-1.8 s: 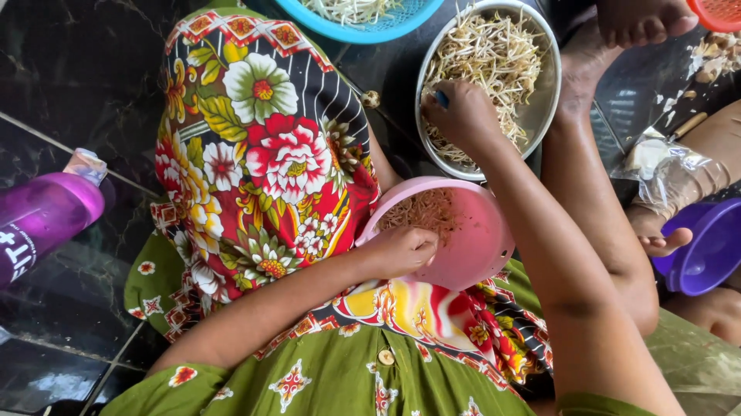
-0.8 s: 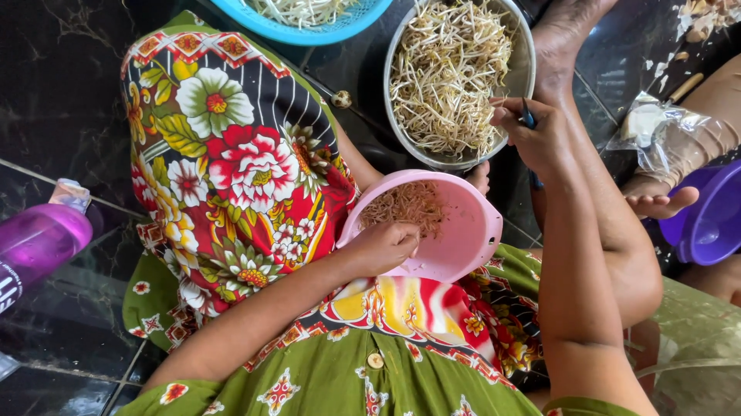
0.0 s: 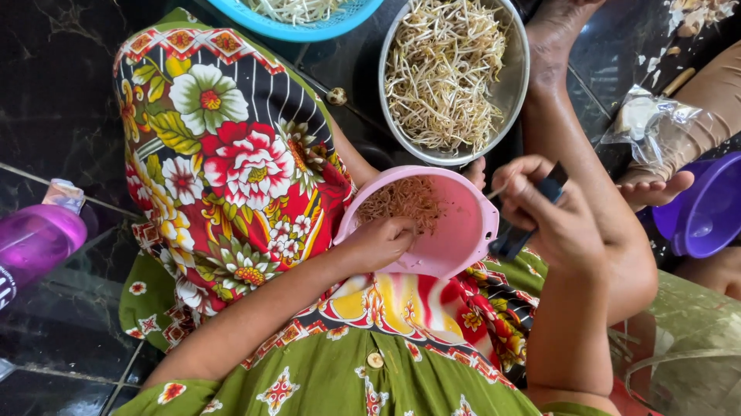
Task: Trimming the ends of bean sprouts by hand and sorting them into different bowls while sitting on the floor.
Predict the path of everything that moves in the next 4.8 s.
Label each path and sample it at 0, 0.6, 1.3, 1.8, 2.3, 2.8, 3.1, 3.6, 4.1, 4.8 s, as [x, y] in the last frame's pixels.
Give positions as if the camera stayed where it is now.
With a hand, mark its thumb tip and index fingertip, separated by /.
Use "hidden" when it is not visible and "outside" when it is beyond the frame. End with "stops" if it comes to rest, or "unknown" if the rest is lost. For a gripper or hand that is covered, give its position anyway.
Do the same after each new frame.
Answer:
small knife with blue-black handle: [529, 213] [449, 256] [448, 259] [443, 260] [451, 255] [459, 249] [466, 247] [458, 258] [466, 253] [451, 268]
bean sprout: [496, 192] [421, 231] [425, 224] [425, 225] [426, 228] [425, 228] [425, 228] [420, 248] hidden hidden
right hand: [518, 183]/[509, 177] [434, 221]/[432, 215] [465, 221]/[431, 205] [438, 235]/[427, 214] [438, 233]/[429, 221] [435, 245]/[434, 240] [434, 237]/[433, 220] [435, 260]/[432, 249] [432, 247]/[430, 238] [458, 237]/[426, 216]

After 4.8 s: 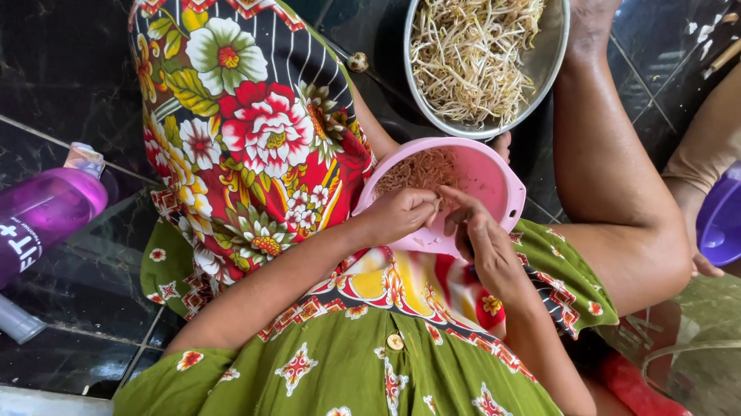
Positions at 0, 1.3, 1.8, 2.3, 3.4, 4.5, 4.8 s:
small knife with blue-black handle: [468, 245] hidden hidden [479, 231] [488, 135] [479, 213] [496, 222]
bean sprout: hidden hidden hidden hidden hidden [442, 178] [442, 222]
left hand: [427, 212]/[428, 228] [425, 216]/[431, 229] [431, 221]/[425, 236] [430, 232]/[420, 246] [426, 228]/[414, 239] [425, 229]/[420, 237] [426, 218]/[427, 234]
right hand: [478, 212]/[445, 191] [442, 224]/[437, 209] [451, 216]/[448, 192] [442, 225]/[441, 210] [457, 138]/[424, 108] [447, 190]/[449, 182] [459, 227]/[458, 216]

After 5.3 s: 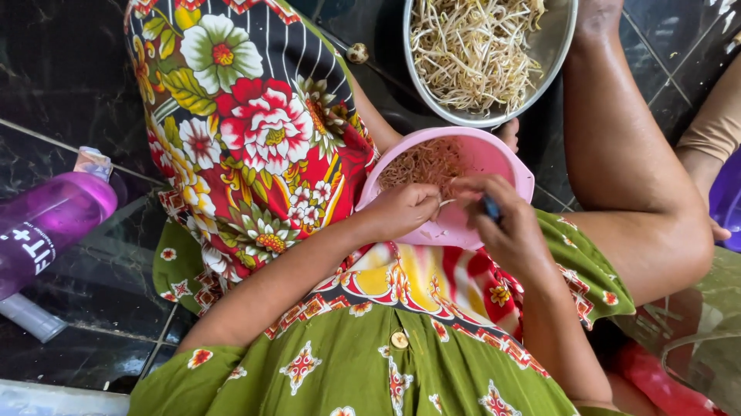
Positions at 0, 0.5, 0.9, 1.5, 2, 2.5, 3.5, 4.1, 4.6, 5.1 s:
small knife with blue-black handle: [490, 208] [464, 253] [466, 254] [473, 220] [499, 156] [460, 51] [468, 42] [570, 143] [477, 226] [473, 234]
bean sprout: hidden hidden hidden hidden hidden hidden hidden [525, 126] [438, 202] [444, 194]
left hand: [430, 205]/[433, 222] [430, 199]/[430, 216] [430, 198]/[435, 214] [430, 202]/[430, 218] [428, 199]/[426, 214] [416, 200]/[422, 219] [414, 201]/[416, 219] [418, 201]/[424, 209] [433, 196]/[440, 209] [430, 199]/[431, 215]
right hand: [467, 214]/[452, 189] [466, 221]/[451, 197] [457, 213]/[446, 193] [453, 229]/[458, 208] [441, 161]/[438, 146] [442, 70]/[446, 37] [450, 48]/[458, 33] [551, 104]/[548, 102] [452, 200]/[453, 189] [476, 203]/[452, 178]

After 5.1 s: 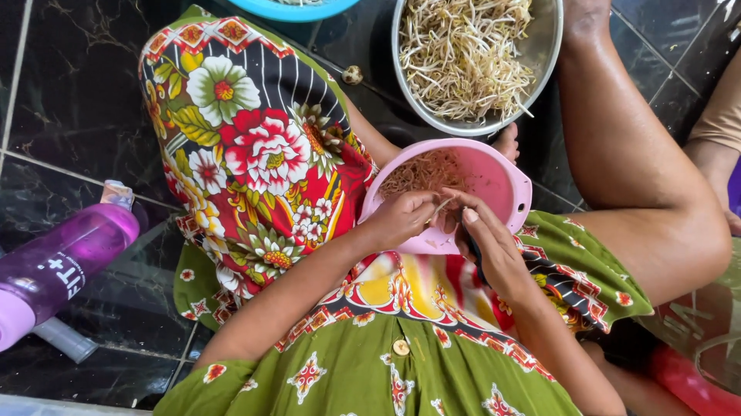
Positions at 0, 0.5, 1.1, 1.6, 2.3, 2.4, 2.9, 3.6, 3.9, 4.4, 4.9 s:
small knife with blue-black handle: [472, 245] [473, 252] [492, 221] [509, 187] [486, 39] [476, 47] [478, 79] [525, 193] [458, 216] [466, 208] hidden
bean sprout: hidden hidden hidden hidden hidden hidden hidden [479, 179] [435, 196] [417, 201] [417, 194]
left hand: [431, 211]/[432, 227] [431, 214]/[438, 227] [430, 214]/[435, 229] [432, 216]/[427, 236] [422, 213]/[422, 231] [423, 212]/[424, 229] [423, 213]/[424, 228] [418, 207]/[426, 220] [415, 203]/[425, 215] [404, 201]/[413, 213] [402, 188]/[414, 181]
right hand: [473, 214]/[448, 191] [461, 212]/[447, 205] [449, 223]/[463, 216] [465, 198]/[468, 188] [463, 49]/[479, 36] [468, 51]/[466, 35] [438, 72]/[434, 63] [473, 207]/[478, 190] [426, 221]/[429, 213] [449, 191]/[430, 174] [458, 191]/[439, 180]

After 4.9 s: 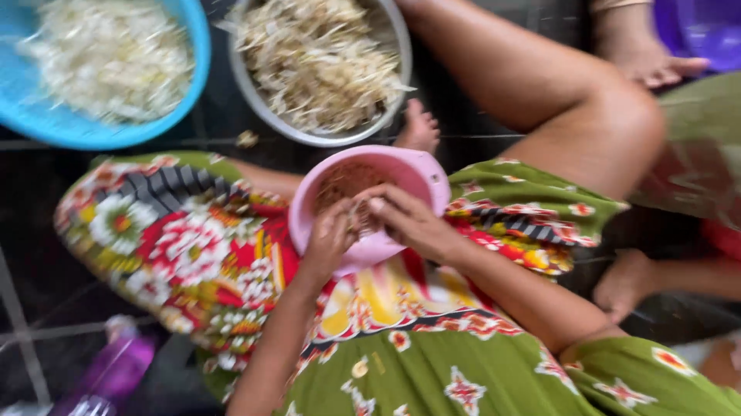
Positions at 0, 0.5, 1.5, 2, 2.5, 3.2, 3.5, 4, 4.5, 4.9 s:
small knife with blue-black handle: hidden hidden [406, 208] [383, 203] [303, 34] [372, 48] [388, 45] [391, 204] [386, 206] [375, 250]
bean sprout: hidden hidden hidden hidden hidden hidden [354, 34] [363, 219] [344, 208] [346, 215]
left hand: [348, 215]/[357, 202] [362, 223]/[371, 228] [358, 222]/[367, 229] [360, 217]/[371, 223] [365, 220]/[373, 233] [364, 217]/[373, 229] [363, 219]/[372, 231] [362, 215]/[370, 224] [362, 212]/[375, 223] [357, 219]/[362, 229]
right hand: [377, 201]/[360, 198] [384, 208]/[365, 200] [386, 219]/[390, 212] [372, 221]/[360, 210] [284, 39]/[267, 19] [348, 69]/[350, 62] [349, 55]/[352, 35] [352, 213]/[348, 203] [352, 212]/[343, 202] [350, 248]/[338, 248]

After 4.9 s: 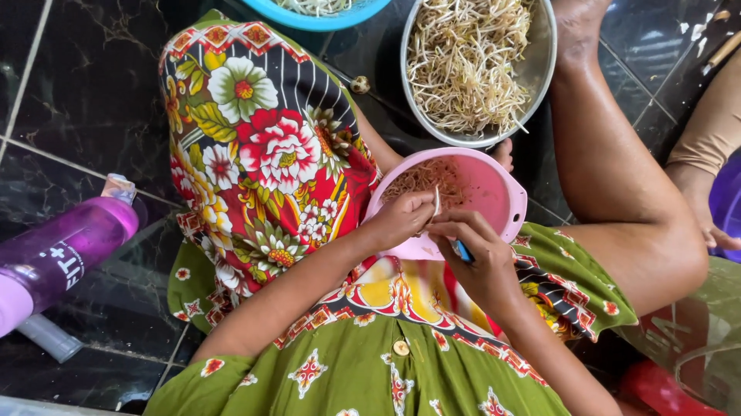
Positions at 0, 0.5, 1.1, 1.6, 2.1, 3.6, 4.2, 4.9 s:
small knife with blue-black handle: [463, 250] [480, 245] [479, 250] [480, 224] [473, 243] [448, 72] [541, 137] [466, 222]
bean sprout: [437, 203] [439, 218] [443, 219] [440, 234] [427, 242] hidden hidden hidden
bean sprout: hidden hidden hidden hidden hidden hidden [493, 140] [423, 223]
left hand: [433, 211]/[434, 222] [433, 222]/[433, 236] [433, 223]/[428, 238] [433, 239]/[425, 253] [426, 241]/[420, 256] [420, 215]/[420, 233] [419, 218]/[423, 233] [423, 208]/[432, 220]
right hand: [435, 236]/[428, 230] [482, 201]/[446, 199] [470, 207]/[451, 196] [457, 221]/[449, 213] [437, 244]/[435, 233] [409, 71]/[404, 58] [525, 106]/[520, 107] [438, 198]/[437, 192]

